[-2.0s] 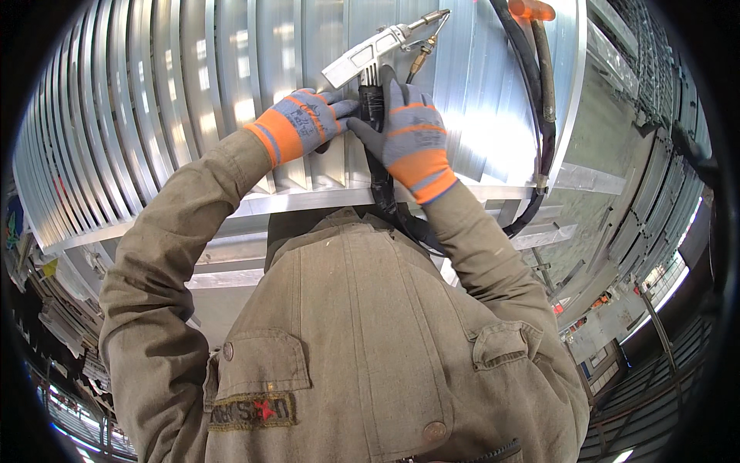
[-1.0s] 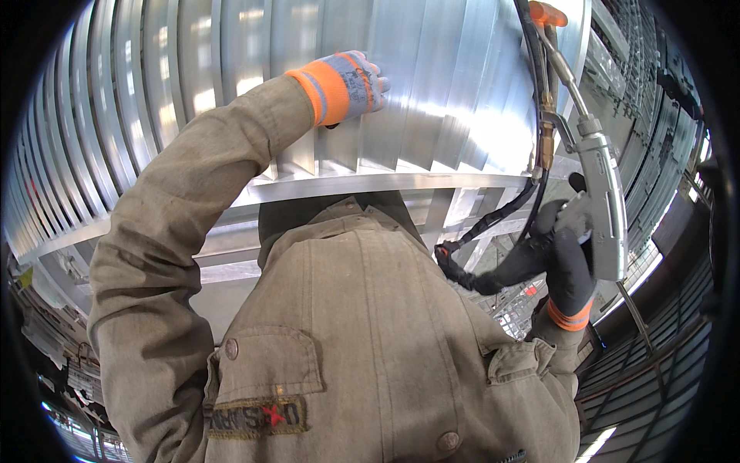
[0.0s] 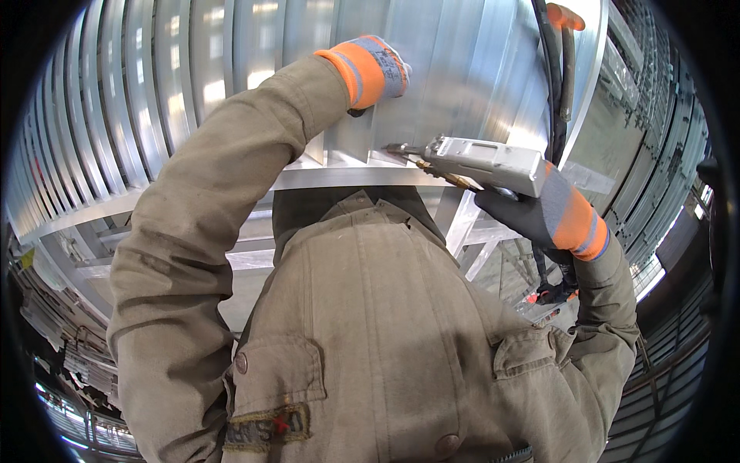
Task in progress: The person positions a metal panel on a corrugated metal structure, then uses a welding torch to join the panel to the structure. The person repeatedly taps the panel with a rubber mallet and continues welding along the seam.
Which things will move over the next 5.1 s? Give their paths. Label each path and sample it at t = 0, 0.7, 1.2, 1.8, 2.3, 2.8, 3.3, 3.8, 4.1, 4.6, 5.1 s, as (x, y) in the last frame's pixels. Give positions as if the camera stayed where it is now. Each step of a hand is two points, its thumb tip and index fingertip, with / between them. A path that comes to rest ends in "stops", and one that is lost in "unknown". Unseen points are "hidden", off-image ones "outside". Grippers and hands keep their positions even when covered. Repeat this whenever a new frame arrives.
silver handheld laser welding torch: (480, 164) (399, 140) (388, 135) (383, 130) (388, 131) (399, 133) (408, 135) (412, 141) (413, 130) (328, 108) (321, 112)
left hand: (367, 80)/(382, 74) (376, 85)/(381, 78) (367, 82)/(376, 79) (369, 83)/(380, 77) (355, 89)/(371, 81) (365, 85)/(372, 81) (358, 85)/(368, 79) (139, 97)/(119, 101) (139, 189)/(130, 211) (180, 197)/(158, 196) (174, 191)/(157, 189)
right hand: (484, 202)/(470, 164) (412, 173)/(398, 154) (407, 168)/(392, 148) (397, 165)/(376, 149) (398, 163)/(377, 153) (411, 166)/(400, 144) (419, 167)/(395, 152) (432, 169)/(394, 150) (427, 167)/(396, 139) (341, 152)/(336, 120) (333, 155)/(327, 124)

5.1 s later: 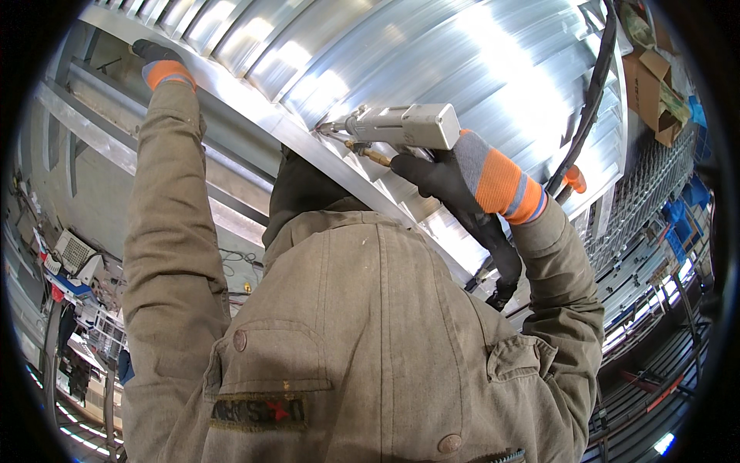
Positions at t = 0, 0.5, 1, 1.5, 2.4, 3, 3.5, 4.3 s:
silver handheld laser welding torch: (405, 126) (405, 124) (411, 128) (420, 138) (434, 162) (497, 274) (489, 289) (483, 247)
left hand: (176, 72)/(163, 57) (183, 72)/(164, 59) (177, 72)/(166, 61) (176, 98)/(156, 71) (173, 70)/(161, 58) (360, 59)/(379, 25) (419, 140)/(436, 156) (434, 147)/(434, 150)
right hand: (395, 167)/(391, 136) (388, 162)/(379, 128) (394, 169)/(384, 138) (398, 175)/(387, 144) (422, 200)/(405, 165) (477, 301)/(483, 274) (474, 310)/(485, 283) (474, 275)/(472, 249)

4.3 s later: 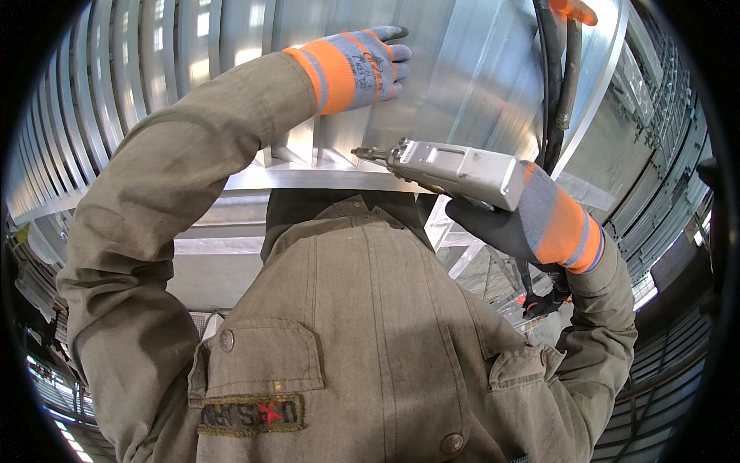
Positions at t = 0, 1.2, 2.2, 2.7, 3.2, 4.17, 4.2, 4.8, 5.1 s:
silver handheld laser welding torch: (456, 171) (385, 148) (391, 143) (400, 147) (417, 153) (505, 163) (506, 163) (510, 166) (502, 167)
left hand: (363, 79)/(365, 83) (373, 81)/(386, 80) (377, 80)/(384, 79) (377, 79)/(383, 77) (375, 81)/(387, 78) (392, 86)/(429, 81) (393, 86)/(430, 82) (415, 95)/(420, 91) (404, 96)/(416, 91)
right hand: (459, 217)/(439, 182) (395, 191)/(381, 160) (405, 186)/(386, 156) (409, 183)/(379, 158) (421, 190)/(408, 165) (503, 205)/(491, 168) (504, 205)/(493, 168) (511, 209)/(500, 177) (501, 205)/(488, 168)

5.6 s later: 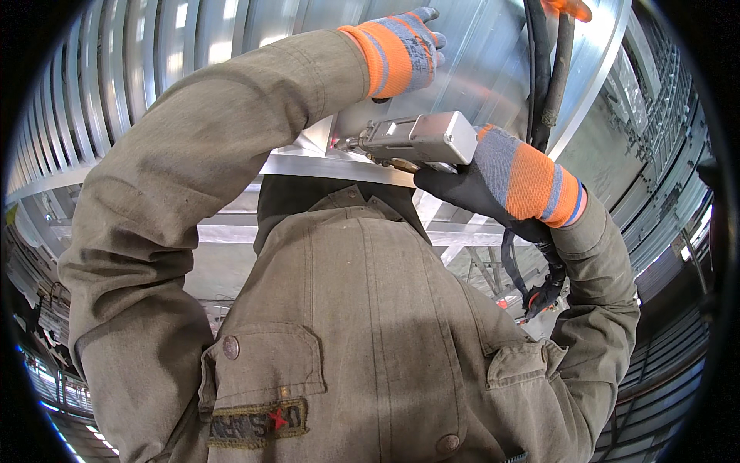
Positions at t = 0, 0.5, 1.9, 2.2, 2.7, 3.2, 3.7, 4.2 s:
silver handheld laser welding torch: (420, 139) (404, 138) (417, 143) (427, 146) (442, 153) (465, 164) (519, 175) (543, 189)
left hand: (398, 83)/(409, 76) (377, 78)/(417, 69) (383, 80)/(419, 63) (385, 79)/(422, 59) (377, 75)/(418, 57) (387, 91)/(403, 82) (418, 85)/(426, 89) (406, 86)/(429, 89)
right hand: (424, 178)/(407, 154) (411, 178)/(393, 151) (413, 185)/(384, 156) (425, 187)/(404, 160) (449, 190)/(418, 167) (467, 204)/(448, 169) (516, 213)/(509, 179) (538, 234)/(536, 192)

